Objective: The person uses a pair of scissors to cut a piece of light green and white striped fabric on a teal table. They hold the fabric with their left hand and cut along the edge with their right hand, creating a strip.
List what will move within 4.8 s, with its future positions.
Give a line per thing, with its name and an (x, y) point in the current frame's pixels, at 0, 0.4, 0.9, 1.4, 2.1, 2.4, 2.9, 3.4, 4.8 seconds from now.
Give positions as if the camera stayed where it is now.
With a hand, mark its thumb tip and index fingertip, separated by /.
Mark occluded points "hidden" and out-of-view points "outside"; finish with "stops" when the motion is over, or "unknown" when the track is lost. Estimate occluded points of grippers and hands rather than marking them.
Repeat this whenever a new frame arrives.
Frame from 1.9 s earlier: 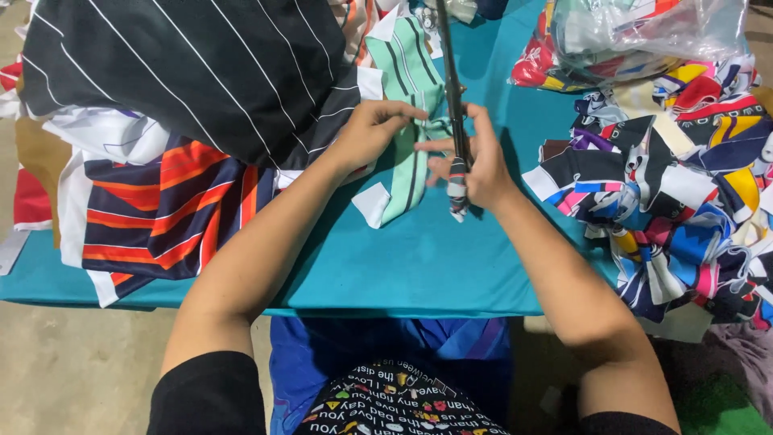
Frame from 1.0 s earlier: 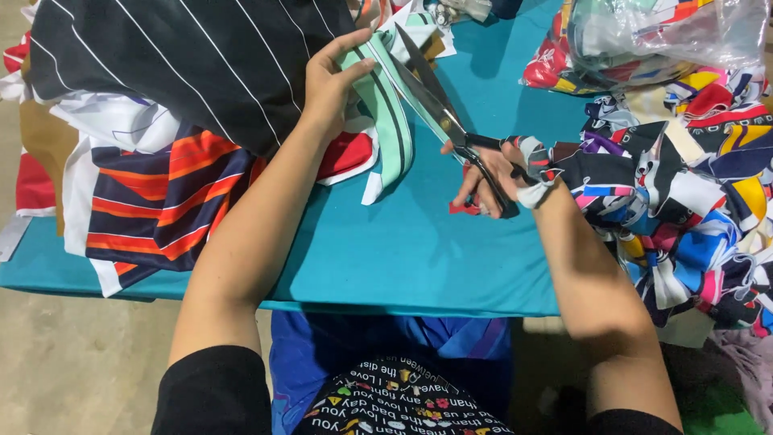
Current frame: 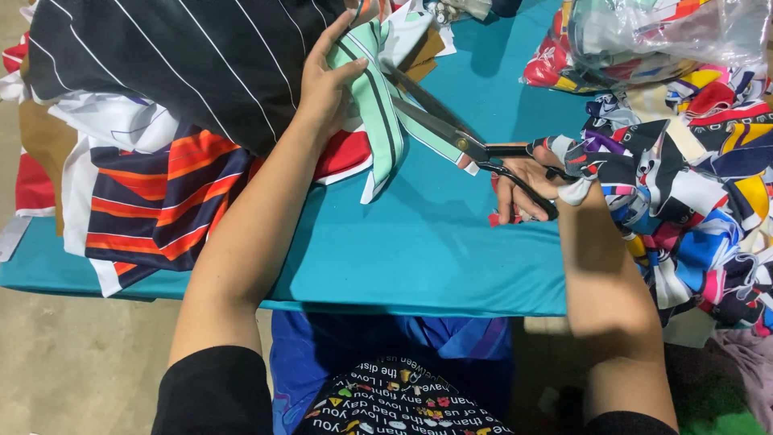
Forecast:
large scissors with cloth-wrapped handle: (466, 144) (458, 139) (425, 135) (419, 137) (418, 135) (417, 138) (414, 138) stops
left hand: (365, 64)/(349, 16) (380, 77)/(370, 29) (385, 73)/(375, 30) (379, 64)/(378, 34) (391, 96)/(377, 25) (375, 64)/(382, 46) (369, 67)/(372, 39) (379, 80)/(374, 31) (389, 91)/(377, 35)
right hand: (541, 149)/(464, 165) (532, 150)/(450, 157) (462, 163)/(419, 169) (457, 179)/(410, 164) (436, 172)/(408, 164) (438, 183)/(408, 166) (454, 211)/(407, 167) (441, 186)/(408, 167) (437, 190)/(405, 174)

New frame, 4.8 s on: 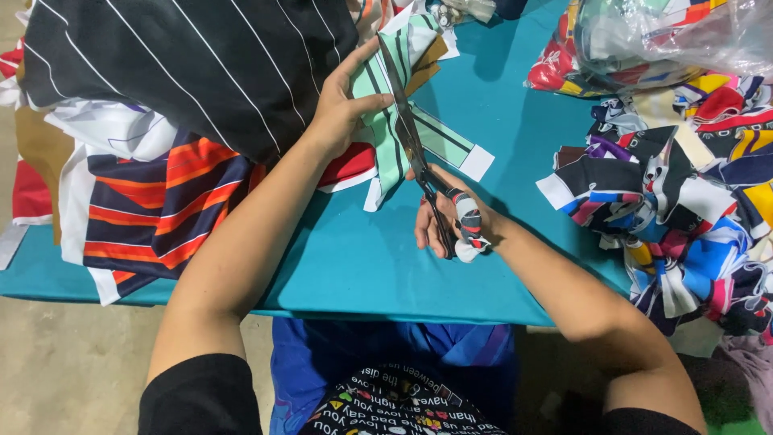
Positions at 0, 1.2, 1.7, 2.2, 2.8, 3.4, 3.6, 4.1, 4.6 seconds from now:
left hand: (390, 99)/(378, 42) (387, 103)/(374, 36) (390, 107)/(378, 40) (391, 110)/(378, 40) (390, 110)/(376, 38) (387, 99)/(381, 40) (388, 96)/(379, 37) (376, 72)/(378, 44) (375, 83)/(378, 42)
right hand: (439, 200)/(407, 183) (428, 202)/(406, 183) (419, 201)/(406, 183) (420, 191)/(407, 184) (419, 208)/(403, 182) (421, 197)/(406, 184) stops

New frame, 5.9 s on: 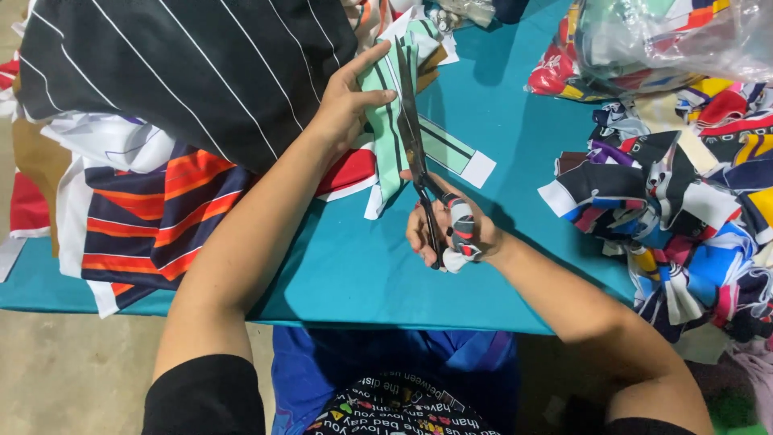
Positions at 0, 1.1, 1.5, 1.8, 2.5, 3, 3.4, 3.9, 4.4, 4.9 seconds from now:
left hand: (394, 97)/(390, 46) (402, 116)/(393, 46) (403, 118)/(392, 46) (402, 118)/(391, 46) (403, 119)/(392, 44) (390, 78)/(384, 40) (389, 93)/(382, 41) (404, 110)/(388, 43) (406, 113)/(390, 44) (408, 116)/(391, 45)
right hand: (439, 224)/(400, 176) (430, 208)/(410, 188) (427, 213)/(410, 188) (429, 216)/(411, 189) (432, 203)/(409, 183) (418, 221)/(402, 187) (434, 214)/(404, 189) (421, 209)/(406, 181) (441, 209)/(411, 181) (448, 195)/(410, 178)

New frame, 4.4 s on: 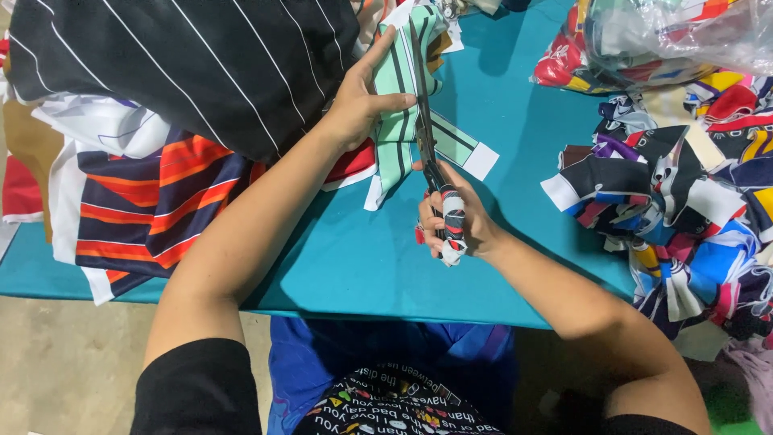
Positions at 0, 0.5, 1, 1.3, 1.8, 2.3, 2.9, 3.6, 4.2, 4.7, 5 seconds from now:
left hand: (411, 102)/(395, 29) (412, 105)/(397, 31) (404, 76)/(393, 30) (398, 74)/(392, 28) (407, 94)/(392, 28) (412, 99)/(393, 26) (416, 101)/(396, 27) (419, 108)/(402, 30) (421, 116)/(407, 36) (369, 63)/(385, 38) (365, 74)/(379, 41)
right hand: (445, 201)/(414, 171) (453, 187)/(413, 169) (435, 192)/(412, 168) (439, 196)/(412, 170) (426, 196)/(412, 165) (457, 204)/(417, 165) (441, 201)/(416, 164) (432, 197)/(417, 161) (428, 195)/(420, 157) (437, 191)/(416, 162) (460, 193)/(414, 165)

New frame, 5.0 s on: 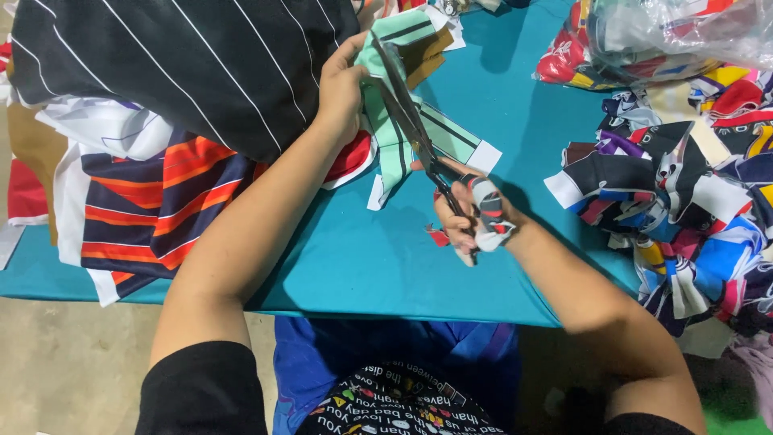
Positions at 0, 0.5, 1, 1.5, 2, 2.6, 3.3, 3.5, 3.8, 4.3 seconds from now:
large scissors with cloth-wrapped handle: (420, 141) (508, 183) (527, 71) (435, 86) (531, 45) (460, 74) (498, 56) (496, 55) (498, 55) (512, 51)
light green striped fabric: (391, 101) (400, 99) (403, 101) (410, 103) (424, 98) (430, 98) (431, 109) (423, 109) (417, 117) (424, 121)
red fabric with white trim: (351, 160) (351, 160) (351, 160) (351, 160) (351, 160) (353, 167) (355, 176) (365, 142) (362, 165) (358, 192)
left hand: (366, 72)/(380, 38) (373, 60)/(387, 39) (393, 67)/(394, 39) (399, 73)/(406, 74) (402, 98)/(430, 86) (422, 126)/(436, 110) (401, 130)/(412, 87) (388, 174)/(391, 133) (387, 215)/(388, 201) (420, 69)/(441, 12)
right hand: (462, 190)/(417, 162) (529, 251)/(524, 192) (551, 165)/(560, 62) (456, 142)/(454, 102) (539, 114)/(557, 65) (472, 130)/(474, 91) (479, 119)/(501, 88) (476, 119)/(500, 88) (489, 124)/(503, 84) (499, 121)/(514, 84)

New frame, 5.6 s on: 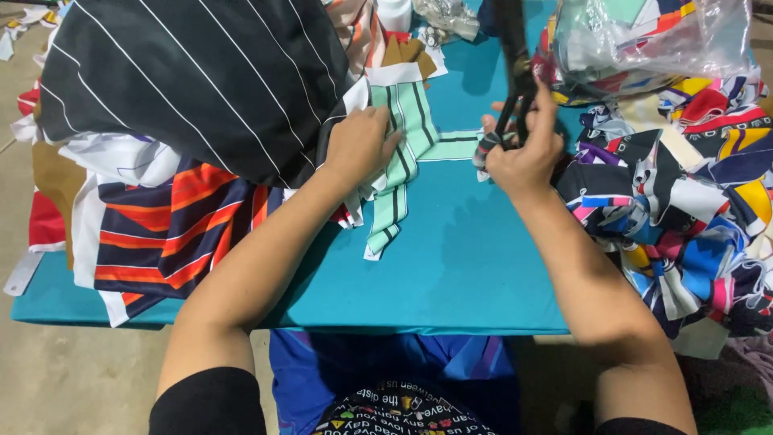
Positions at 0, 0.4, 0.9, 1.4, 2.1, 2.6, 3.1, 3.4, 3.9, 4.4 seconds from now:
large scissors with cloth-wrapped handle: (519, 70) (453, 92) (467, 86) (465, 87) (461, 90) (447, 108) (446, 113) (449, 112) (448, 114) (440, 139)
light green striped fabric: (408, 145) (404, 143) (408, 146) (402, 147) (395, 145) (393, 149) stops
left hand: (400, 137)/(383, 131) (407, 129)/(395, 100) (413, 147)/(426, 138) (400, 141)/(425, 139) (386, 121)/(411, 113) (390, 119)/(409, 104) (395, 122)/(409, 106) (394, 122)/(409, 105) (395, 124)/(409, 102) (395, 117)/(407, 98)
right hand: (488, 114)/(530, 81) (440, 144)/(462, 112) (450, 136)/(472, 107) (447, 138)/(469, 108) (445, 146)/(458, 103) (452, 171)/(439, 133) (467, 145)/(433, 128) (476, 133)/(434, 132) (453, 143)/(430, 122) (458, 168)/(424, 157)

